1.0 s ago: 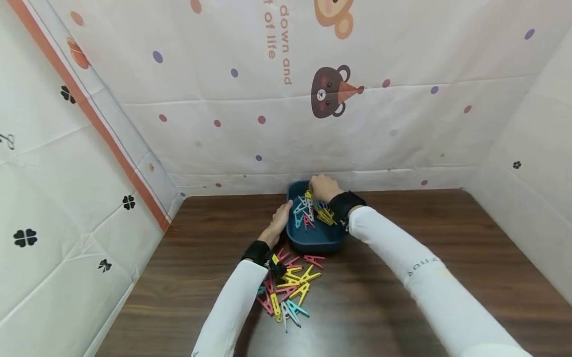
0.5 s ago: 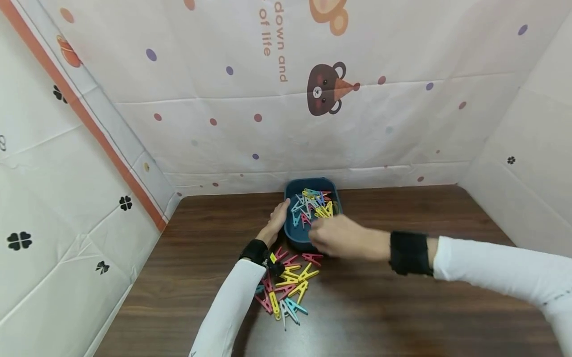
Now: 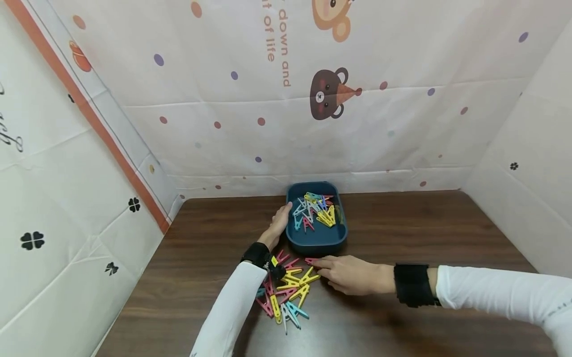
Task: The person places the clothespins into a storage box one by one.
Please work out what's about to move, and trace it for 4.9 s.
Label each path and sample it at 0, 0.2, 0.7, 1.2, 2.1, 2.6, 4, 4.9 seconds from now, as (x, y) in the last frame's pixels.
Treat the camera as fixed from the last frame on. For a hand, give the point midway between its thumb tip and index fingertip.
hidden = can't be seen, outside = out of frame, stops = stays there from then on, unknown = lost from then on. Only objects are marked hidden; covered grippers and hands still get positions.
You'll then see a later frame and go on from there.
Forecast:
pink clothespin: (312, 262) (316, 266) (303, 216) (291, 168) (311, 176) hidden hidden hidden
right hand: (324, 283) (330, 287) (331, 289) (293, 175) (313, 184) (348, 190) (339, 198) (339, 199)

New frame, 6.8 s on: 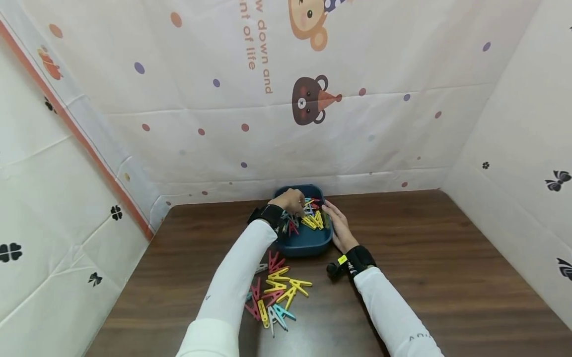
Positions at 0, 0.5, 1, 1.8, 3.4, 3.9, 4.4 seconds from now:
left hand: (307, 208) (259, 190) (230, 294) unknown

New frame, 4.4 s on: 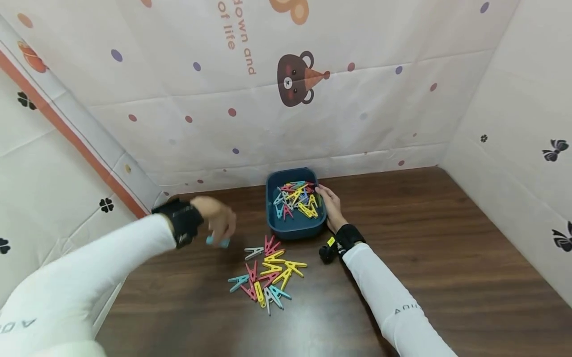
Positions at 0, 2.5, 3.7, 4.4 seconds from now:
turquoise clothespin: (239, 282) hidden (292, 192) (292, 192)

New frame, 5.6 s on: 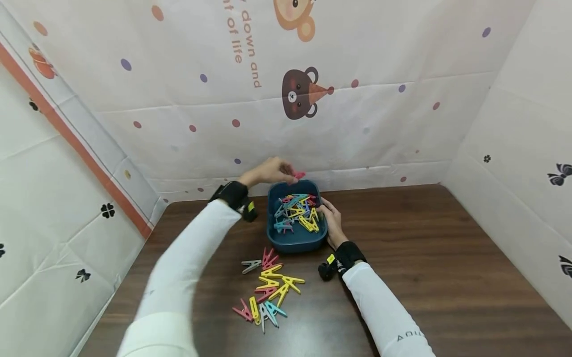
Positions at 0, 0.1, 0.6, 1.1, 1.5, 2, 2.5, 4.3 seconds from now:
pale grey clothespin: (252, 266) (252, 266) (252, 266) (252, 266) (255, 265) (253, 265) (243, 258) hidden
left hand: (295, 182) (298, 179) (297, 200) (251, 218) (244, 289) (255, 264) (250, 253) (274, 329)

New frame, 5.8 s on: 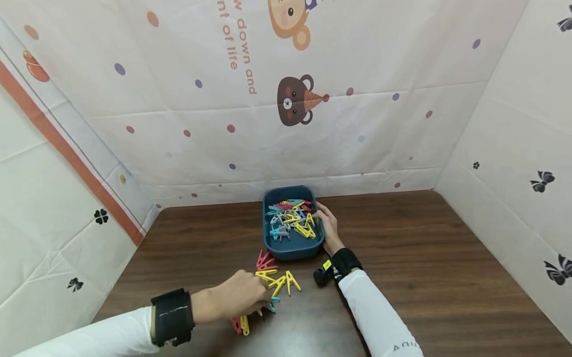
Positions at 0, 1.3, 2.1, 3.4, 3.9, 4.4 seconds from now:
pink clothespin: (236, 325) (236, 325) (236, 325) (242, 312) (243, 302) (278, 174)
left hand: (267, 309) (286, 203) (244, 312) (251, 316) (251, 305) (280, 180)

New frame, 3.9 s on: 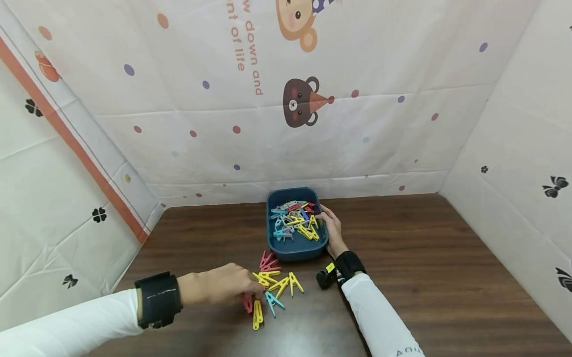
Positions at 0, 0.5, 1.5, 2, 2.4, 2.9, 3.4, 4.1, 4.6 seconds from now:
pink clothespin: (248, 301) (284, 174) (291, 203) (291, 203) (291, 203) (291, 203) (291, 203) hidden hidden
pink clothespin: (257, 290) (257, 290) (257, 290) (257, 290) (257, 290) (257, 290) (249, 298) (278, 215) hidden
left hand: (255, 305) (285, 180) (285, 209) unknown

